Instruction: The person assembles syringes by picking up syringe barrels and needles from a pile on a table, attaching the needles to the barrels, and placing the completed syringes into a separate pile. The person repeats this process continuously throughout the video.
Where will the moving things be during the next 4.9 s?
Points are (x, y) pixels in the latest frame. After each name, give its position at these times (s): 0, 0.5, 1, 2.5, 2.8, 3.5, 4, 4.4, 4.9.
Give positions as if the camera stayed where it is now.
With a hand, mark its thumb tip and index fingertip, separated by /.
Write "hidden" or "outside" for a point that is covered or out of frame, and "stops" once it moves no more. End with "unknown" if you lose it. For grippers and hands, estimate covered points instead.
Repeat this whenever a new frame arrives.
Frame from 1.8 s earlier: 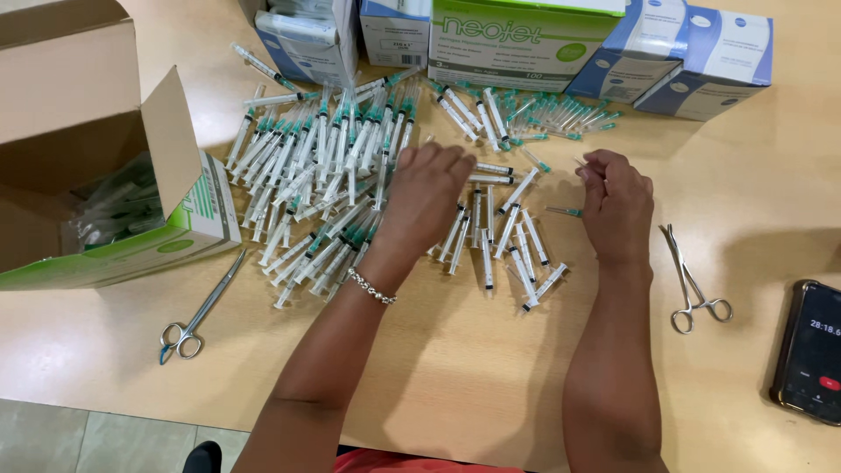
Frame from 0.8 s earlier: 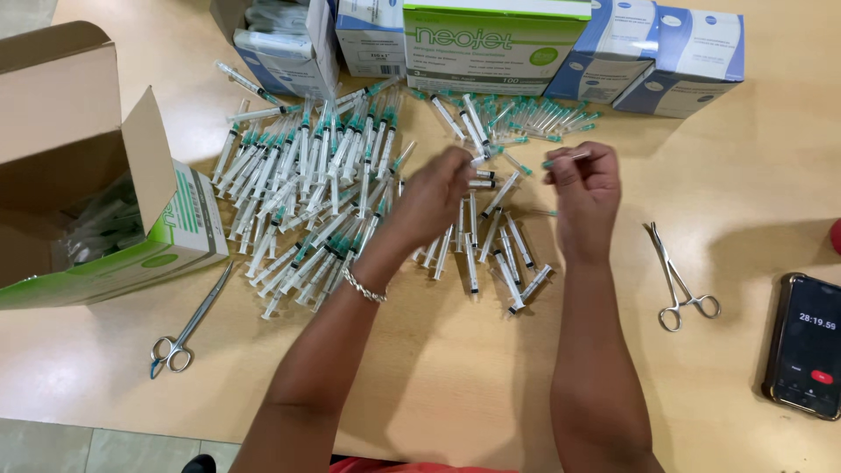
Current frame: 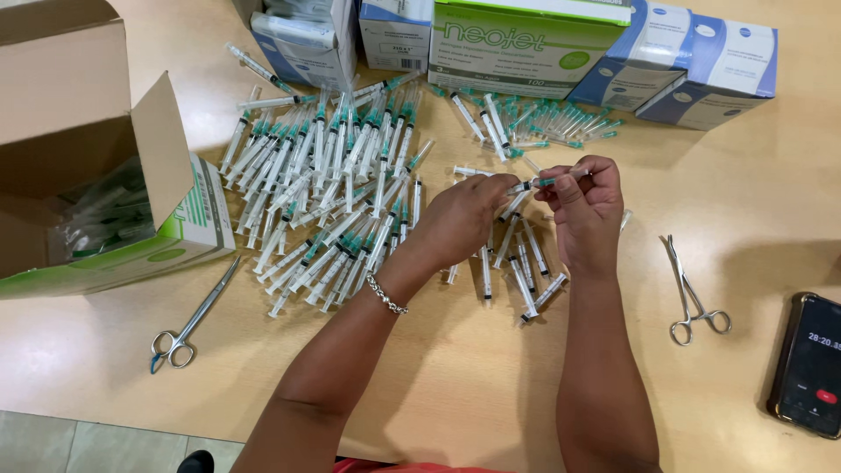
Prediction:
clear plastic syringe: (515, 189) (518, 195) (412, 101) hidden hidden hidden hidden hidden hidden
capped needle with green hub: (560, 177) (552, 185) (430, 81) hidden hidden hidden hidden hidden hidden
clear plastic syringe: (467, 116) (467, 116) (467, 116) (502, 157) (522, 179) (528, 190) (526, 183) (529, 184) (473, 148)
capped needle with green hub: (531, 164) (531, 164) (539, 166) (578, 166) (566, 172) (558, 180) (565, 179) (566, 185) (492, 137)
left hand: (503, 197)/(520, 177) (511, 204)/(523, 183) (388, 153)/(407, 104) (483, 168)/(494, 164) (510, 181)/(522, 177) (523, 191)/(529, 191) (519, 185)/(529, 183) (525, 185)/(536, 179) (464, 180)/(487, 147)
right hand: (564, 174)/(579, 172) (553, 178)/(565, 179) (538, 177)/(540, 152) (583, 163)/(587, 161) (569, 169)/(571, 167) (554, 172)/(556, 172) (565, 175)/(567, 174) (564, 182)/(577, 181) (599, 165)/(597, 152)

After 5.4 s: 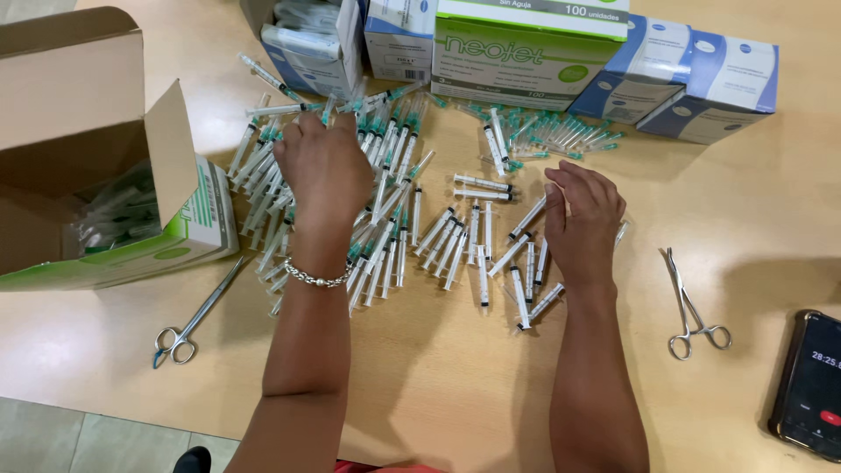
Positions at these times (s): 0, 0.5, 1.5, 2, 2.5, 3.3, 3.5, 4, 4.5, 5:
clear plastic syringe: (434, 230) (434, 230) (447, 219) (453, 214) (488, 199) (490, 212) (436, 168) hidden hidden hidden
capped needle with green hub: hidden hidden (526, 183) (548, 178) (537, 191) (531, 202) (465, 143) hidden hidden hidden
clear plastic syringe: (417, 217) (417, 217) (417, 217) (417, 217) (417, 217) (417, 217) (417, 217) (417, 217) (432, 193) (466, 200)
capped needle with green hub: hidden hidden hidden (514, 166) (514, 166) (514, 166) (514, 166) (514, 166) (528, 181) (558, 178)
left hand: (349, 149)/(344, 127) (427, 112)/(430, 112) (518, 192)/(518, 178) (450, 231)/(437, 224) (478, 209)/(482, 192) (489, 223)/(500, 201) (430, 184)/(453, 162) (343, 184)/(346, 174) (435, 214)/(416, 203) (456, 210)/(457, 198)
right hand: (550, 183)/(547, 174) (555, 188)/(549, 176) (529, 188)/(530, 179) (553, 179)/(547, 165) (548, 189)/(545, 187) (539, 190)/(537, 196) (537, 185)/(534, 167) (500, 201)/(510, 177) (539, 193)/(534, 182) (550, 180)/(560, 176)

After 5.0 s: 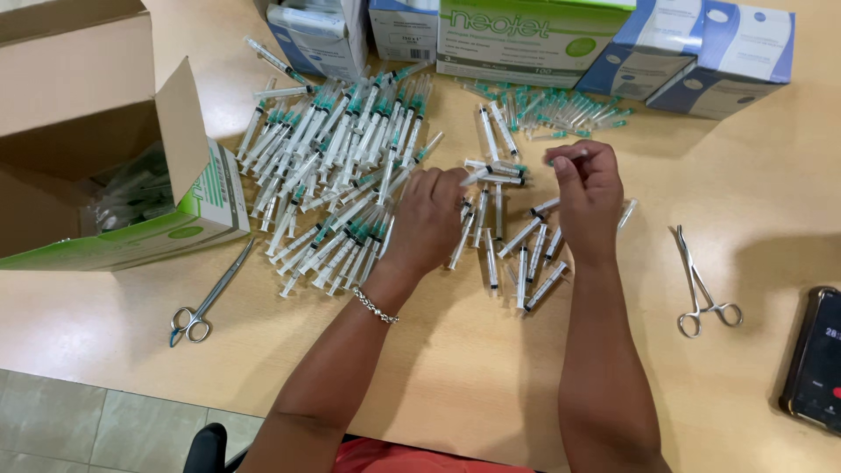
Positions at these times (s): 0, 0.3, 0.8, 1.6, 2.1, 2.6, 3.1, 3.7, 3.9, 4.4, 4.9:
clear plastic syringe: (473, 176) (484, 186) (493, 193) (337, 137) hidden hidden hidden hidden hidden hidden hidden
capped needle with green hub: (566, 156) (528, 173) (531, 182) (347, 110) hidden hidden hidden hidden hidden hidden hidden
clear plastic syringe: (498, 167) (498, 167) (498, 167) (498, 167) (498, 167) (521, 160) (525, 174) (514, 169) (507, 170) (509, 174) (342, 105)
capped needle with green hub: hidden hidden hidden (597, 196) (595, 179) (627, 161) (579, 160) (560, 166) (550, 170) (546, 176) (357, 85)
left hand: (463, 189)/(464, 178) (472, 198)/(476, 183) (487, 205)/(496, 181) (331, 161)/(341, 127) (468, 173)/(476, 167) (490, 175)/(496, 166) (504, 188)/(509, 170) (500, 185)/(502, 172) (500, 186)/(500, 171) (494, 185)/(509, 162) (339, 140)/(344, 109)
right hand: (558, 158)/(568, 154) (529, 168)/(541, 163) (525, 175)/(539, 176) (601, 195)/(589, 179) (592, 182)/(604, 181) (628, 161)/(637, 157) (585, 159)/(588, 136) (559, 162)/(573, 160) (551, 171)/(569, 160) (537, 171)/(553, 169) (512, 176)/(512, 169)

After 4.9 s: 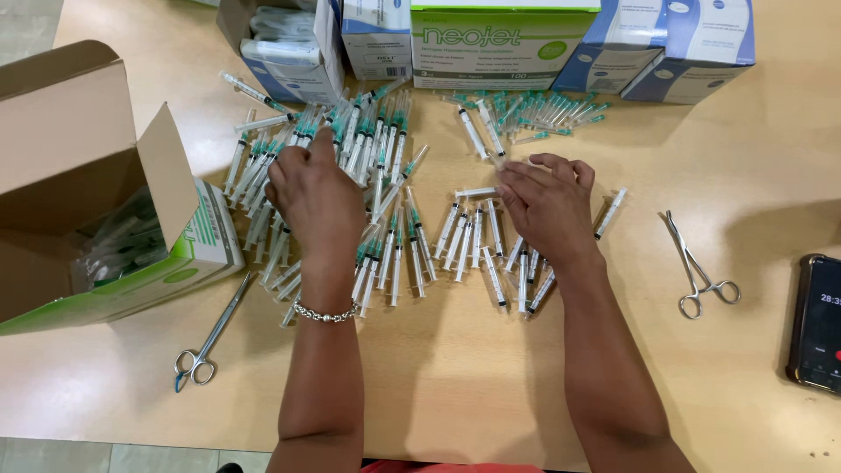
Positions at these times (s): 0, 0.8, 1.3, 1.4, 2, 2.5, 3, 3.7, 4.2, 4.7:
clear plastic syringe: (472, 133) (462, 121) (491, 175) (490, 180) (486, 182) (504, 195) (393, 152) hidden hidden hidden
capped needle with green hub: (502, 166) (518, 169) (529, 171) (527, 174) (521, 173) (540, 178) (424, 133) hidden hidden hidden
clear plastic syringe: (477, 192) (477, 192) (477, 192) (477, 192) (477, 192) (477, 192) (477, 192) (466, 176) (474, 156) (485, 153)
left hand: (324, 168)/(326, 137) (469, 133)/(455, 126) (482, 184)/(486, 170) (485, 187)/(490, 171) (485, 191)/(490, 174) (504, 200)/(517, 185) (377, 169)/(403, 137) (456, 181)/(455, 165) (453, 179)/(457, 160) (457, 182)/(472, 155)
right hand: (500, 184)/(499, 177) (530, 180)/(525, 169) (536, 167)/(543, 165) (534, 169)/(541, 166) (522, 170)/(530, 166) (542, 174)/(556, 168) (573, 155)/(568, 145) (526, 152)/(532, 149) (538, 131)/(544, 106) (526, 135)/(530, 133)

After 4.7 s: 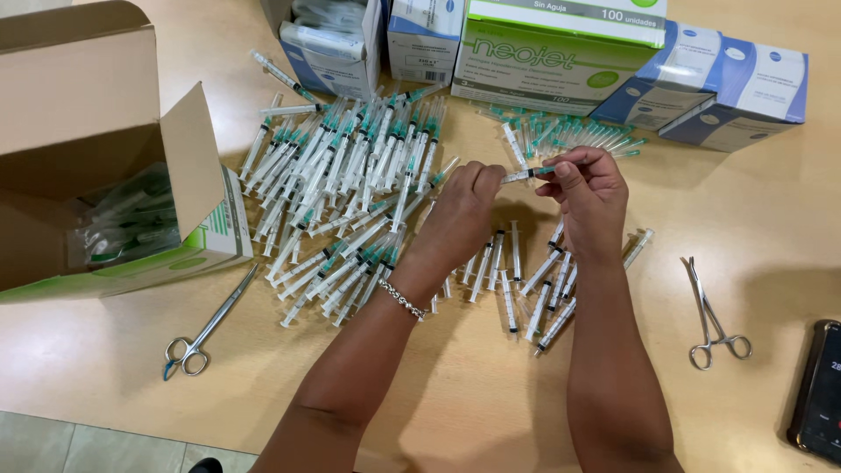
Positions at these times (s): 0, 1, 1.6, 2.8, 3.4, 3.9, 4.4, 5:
clear plastic syringe: (519, 175) (477, 144) hidden hidden hidden hidden hidden hidden
capped needle with green hub: (556, 168) (513, 127) hidden hidden hidden hidden hidden hidden
clear plastic syringe: (514, 145) (514, 145) (514, 145) (494, 189) (493, 190) (492, 194) (494, 185) (384, 153)
capped needle with green hub: hidden hidden hidden (559, 154) (531, 180) (528, 182) (534, 179) hidden
left hand: (482, 198)/(503, 174) (456, 169)/(466, 147) (399, 150)/(399, 140) (504, 196)/(512, 180) (494, 197)/(511, 181) (498, 195)/(512, 180) (486, 196)/(515, 180) (409, 174)/(404, 160)
right hand: (562, 161)/(566, 160) (594, 150)/(594, 129) (579, 161)/(577, 149) (564, 171)/(558, 151) (545, 178)/(544, 176) (541, 181)/(543, 168) (546, 169)/(538, 167) (594, 167)/(598, 158)

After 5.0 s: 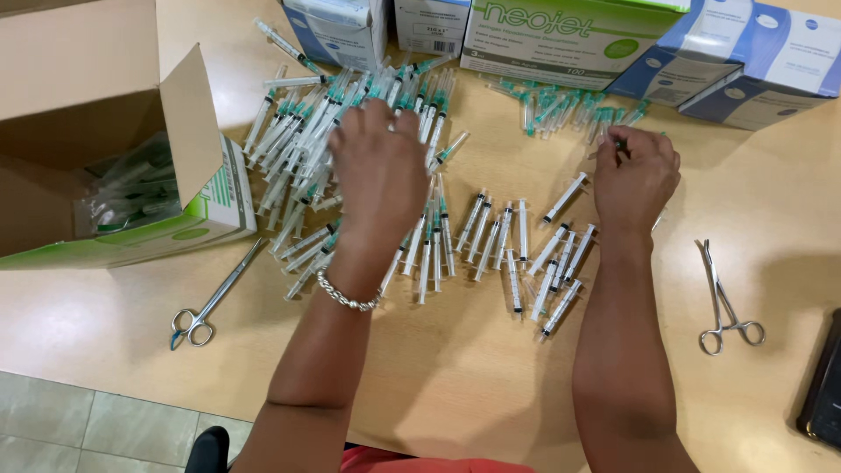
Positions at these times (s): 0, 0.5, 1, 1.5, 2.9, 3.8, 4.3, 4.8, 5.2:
clear plastic syringe: (470, 221) (483, 203) (514, 168) (510, 165) (520, 172) (502, 147) (493, 134) stops
capped needle with green hub: hidden (599, 138) (593, 141) (584, 129) (552, 161) (505, 127) (479, 108) stops
clear plastic syringe: (480, 230) (480, 230) (480, 230) (480, 230) (480, 230) (487, 212) (504, 160) (505, 156) (510, 162)
capped needle with green hub: hidden hidden hidden hidden hidden (558, 149) (573, 133) (555, 145) (536, 158)
left hand: (414, 145)/(409, 132) (475, 210)/(467, 206) (507, 177)/(508, 177) (504, 173)/(509, 174) (512, 178)/(529, 160) (473, 205)/(465, 193) (505, 166)/(502, 156) (507, 162)/(514, 151) (508, 170)/(519, 158)
right hand: (607, 143)/(612, 133) (603, 150)/(610, 143) (591, 156)/(600, 145) (598, 136)/(590, 129) (557, 150)/(559, 148) (566, 158)/(573, 159) (570, 137)/(568, 132) (560, 141)/(549, 137) (541, 153)/(531, 149)

